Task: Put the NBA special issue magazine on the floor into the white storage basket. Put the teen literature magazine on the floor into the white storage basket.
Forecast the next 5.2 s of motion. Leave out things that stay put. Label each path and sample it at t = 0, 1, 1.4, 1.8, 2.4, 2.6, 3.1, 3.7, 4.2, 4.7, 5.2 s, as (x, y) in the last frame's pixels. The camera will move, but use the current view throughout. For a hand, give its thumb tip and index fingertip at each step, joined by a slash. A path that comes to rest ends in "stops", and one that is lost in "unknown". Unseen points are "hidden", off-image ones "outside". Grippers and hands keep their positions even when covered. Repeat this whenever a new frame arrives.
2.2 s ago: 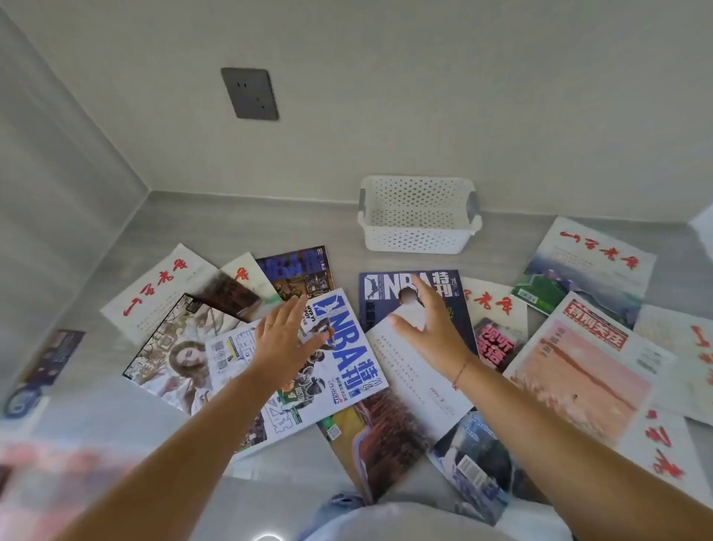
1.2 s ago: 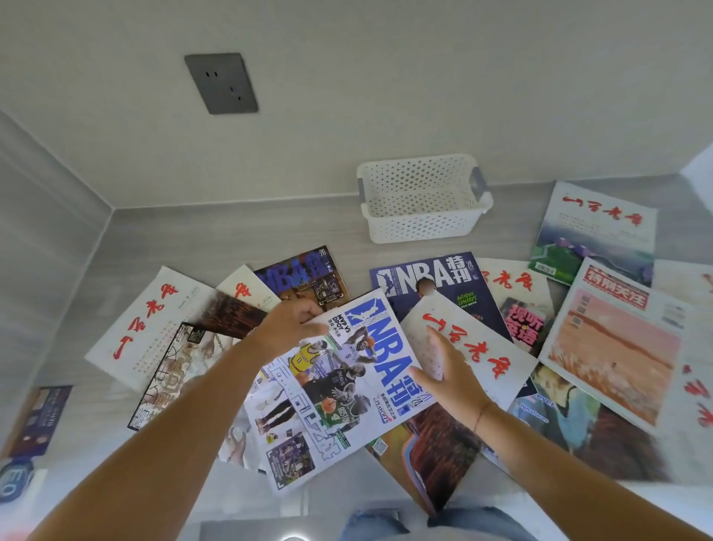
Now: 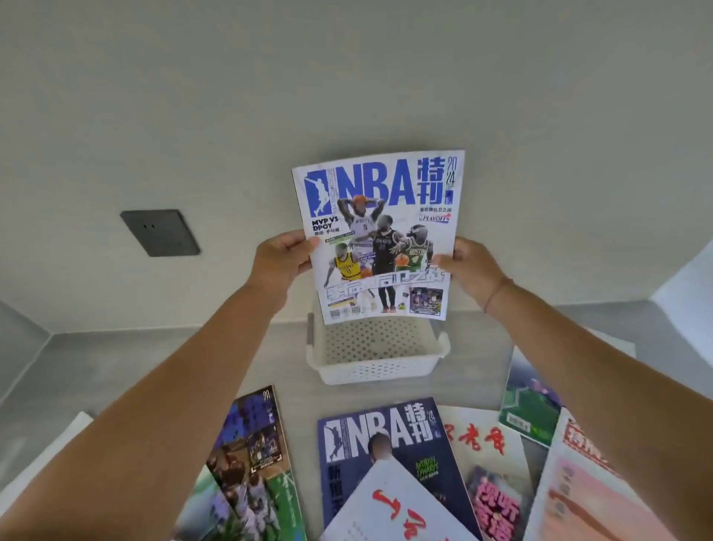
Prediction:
white NBA special issue magazine: (382, 240) (375, 273) (380, 267) stops
teen literature magazine with girl and hands on cover: outside outside outside outside outside outside (231, 448) (374, 265) (362, 289) (365, 282) (367, 281)
left hand: (315, 242)/(318, 233) (313, 278)/(314, 278) (249, 420)/(234, 407) outside outside outside (143, 486)/(166, 472) (314, 269)/(319, 265) (317, 285)/(321, 281) (315, 277)/(325, 272) (315, 280)/(326, 275)
right hand: (433, 258)/(431, 248) (423, 280)/(427, 280) (359, 394)/(364, 370) outside/(223, 527) outside/(194, 536) outside/(199, 534) (260, 441)/(252, 439) (400, 279)/(404, 276) (408, 284)/(407, 284) (410, 279)/(409, 277) (413, 270)/(411, 268)

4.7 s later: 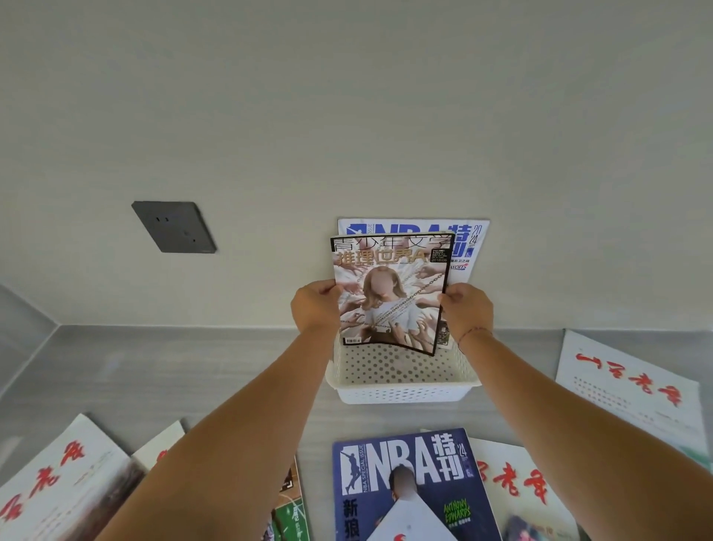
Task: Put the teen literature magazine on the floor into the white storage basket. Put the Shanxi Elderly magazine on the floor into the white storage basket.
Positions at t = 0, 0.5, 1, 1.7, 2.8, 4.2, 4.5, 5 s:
Shanxi Elderly magazine with autumn forest cover: (69, 487) (69, 487) (69, 487) (69, 487) (73, 540) (410, 282) (408, 290) (405, 287)
left hand: (338, 287)/(350, 282) (339, 290)/(351, 285) (341, 297)/(350, 298) (229, 512)/(204, 484) outside (340, 304)/(346, 297) (342, 307)/(344, 300) (337, 298)/(343, 290)
right hand: (444, 295)/(443, 292) (449, 286)/(445, 283) (445, 289)/(448, 291) (344, 467)/(360, 449) outside/(167, 501) (461, 301)/(463, 300) (456, 306)/(460, 310) (467, 289)/(464, 289)

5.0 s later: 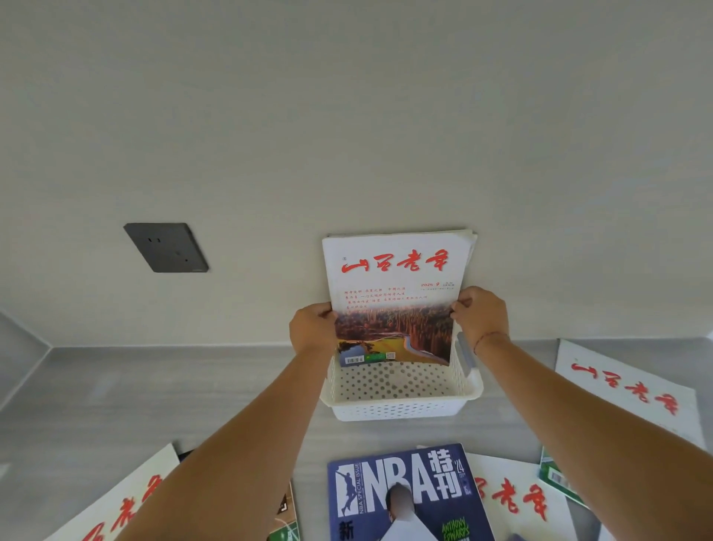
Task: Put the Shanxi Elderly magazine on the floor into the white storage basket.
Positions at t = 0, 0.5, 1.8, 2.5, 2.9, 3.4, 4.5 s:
Shanxi Elderly magazine with autumn forest cover: (396, 301) (396, 303) (357, 371) (357, 371) hidden hidden hidden
Shanxi Elderly magazine with green landscape cover: (128, 502) (128, 502) outside (385, 276) (401, 299) (399, 307) (402, 305)
left hand: (329, 313)/(335, 306) (332, 313)/(337, 310) outside (307, 307)/(309, 296) (346, 316)/(345, 312) (339, 321)/(338, 321) (282, 403)/(278, 398)
right hand: (458, 301)/(456, 301) (452, 305)/(460, 299) outside/(201, 529) (444, 311)/(444, 290) (455, 319)/(452, 317) (453, 324)/(452, 329) (451, 347)/(460, 341)

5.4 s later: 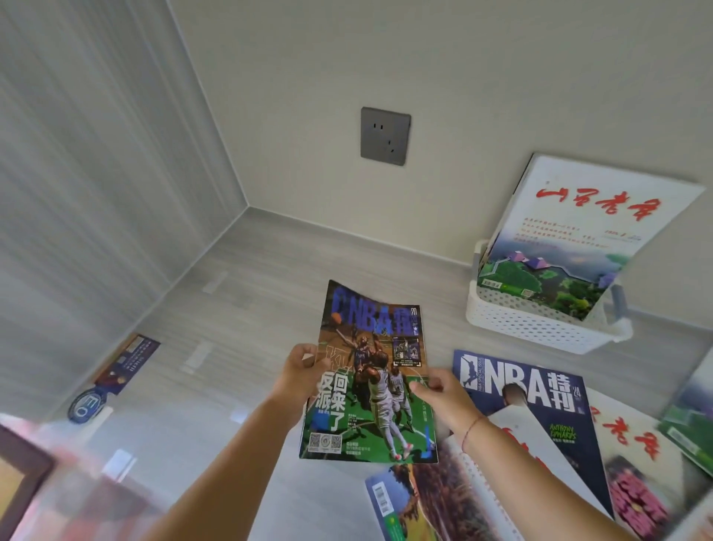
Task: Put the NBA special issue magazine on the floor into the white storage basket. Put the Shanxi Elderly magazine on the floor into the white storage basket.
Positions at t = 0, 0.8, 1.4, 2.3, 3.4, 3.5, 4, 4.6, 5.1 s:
NBA special issue magazine with green court cover: (370, 377) (513, 258) (578, 236) (568, 243) (572, 243) (572, 243) (572, 243) (572, 243) hidden
Shanxi Elderly magazine with autumn forest cover: (479, 491) (479, 491) (479, 491) (479, 491) (479, 491) (479, 491) (469, 522) (562, 438) (609, 220)
left hand: (325, 361)/(320, 356) (440, 257)/(448, 251) (510, 232)/(508, 228) (505, 228)/(506, 229) (467, 370)/(447, 351) (469, 404)/(448, 383) (481, 452)/(463, 438) (549, 385)/(562, 376) (549, 192)/(561, 186)
right hand: (408, 381)/(416, 375) (569, 290)/(570, 281) (629, 249)/(631, 258) (636, 258)/(619, 258) (622, 439)/(629, 431) (606, 477)/(616, 471) outside (633, 509)/(627, 497) (690, 262)/(678, 265)

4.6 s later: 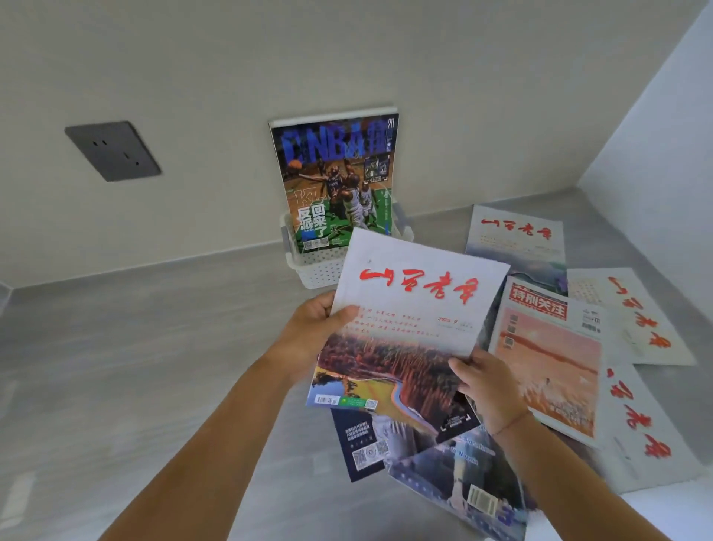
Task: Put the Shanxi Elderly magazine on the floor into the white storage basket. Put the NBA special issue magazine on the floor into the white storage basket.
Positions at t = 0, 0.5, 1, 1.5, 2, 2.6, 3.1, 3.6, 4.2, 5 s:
Shanxi Elderly magazine with autumn forest cover: (401, 335) (351, 159) (343, 194) (343, 192) (342, 183) (342, 183) (342, 183) (342, 183) (342, 183) hidden
navy NBA special issue magazine with Wolves player: (379, 441) (379, 441) (379, 441) (379, 441) (379, 441) (387, 369) (386, 367) (386, 340) (355, 139) (341, 185)
left hand: (354, 306)/(361, 294) (286, 150)/(289, 141) (291, 190)/(287, 189) (293, 192)/(286, 193) (292, 280)/(277, 279) (335, 355)/(331, 359) (340, 352)/(341, 345) (340, 337)/(347, 328) (297, 164)/(296, 153) (290, 200)/(296, 198)
right hand: (449, 356)/(443, 350) (408, 165)/(405, 170) (389, 188)/(389, 190) (388, 180)/(389, 182) (419, 253)/(427, 244) (425, 348)/(432, 335) (412, 352)/(424, 339) (430, 339)/(424, 330) (403, 155)/(402, 149) (387, 180)/(392, 192)

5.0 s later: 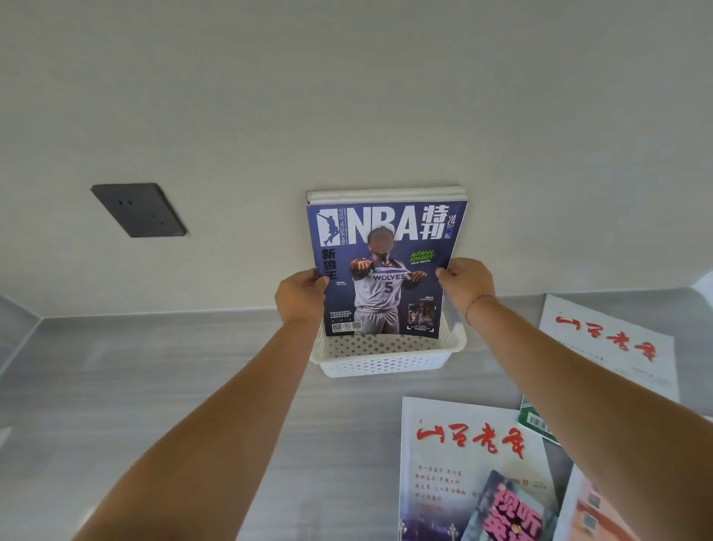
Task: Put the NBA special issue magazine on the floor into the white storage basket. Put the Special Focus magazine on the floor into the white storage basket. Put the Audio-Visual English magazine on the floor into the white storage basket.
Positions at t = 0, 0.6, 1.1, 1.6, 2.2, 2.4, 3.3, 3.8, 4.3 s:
Special Focus magazine with pink-orange cover: (590, 513) (590, 513) outside outside (526, 329) (426, 262) (376, 280) stops
Audio-Visual English magazine with woman on cover: (510, 515) (510, 515) (510, 515) (510, 515) (510, 515) (510, 515) (510, 515) (510, 515) outside
left hand: (322, 278)/(329, 275) (419, 369)/(403, 340) (596, 519)/(562, 482) (648, 527)/(655, 499) (441, 325)/(456, 321) (359, 281)/(366, 271) (325, 287)/(319, 292) (346, 339)/(342, 340) outside/(482, 523)
right hand: (441, 268)/(445, 284) (561, 400)/(571, 381) outside outside (571, 360)/(565, 359) (476, 286)/(483, 294) (424, 284)/(427, 285) (473, 346)/(482, 337) outside

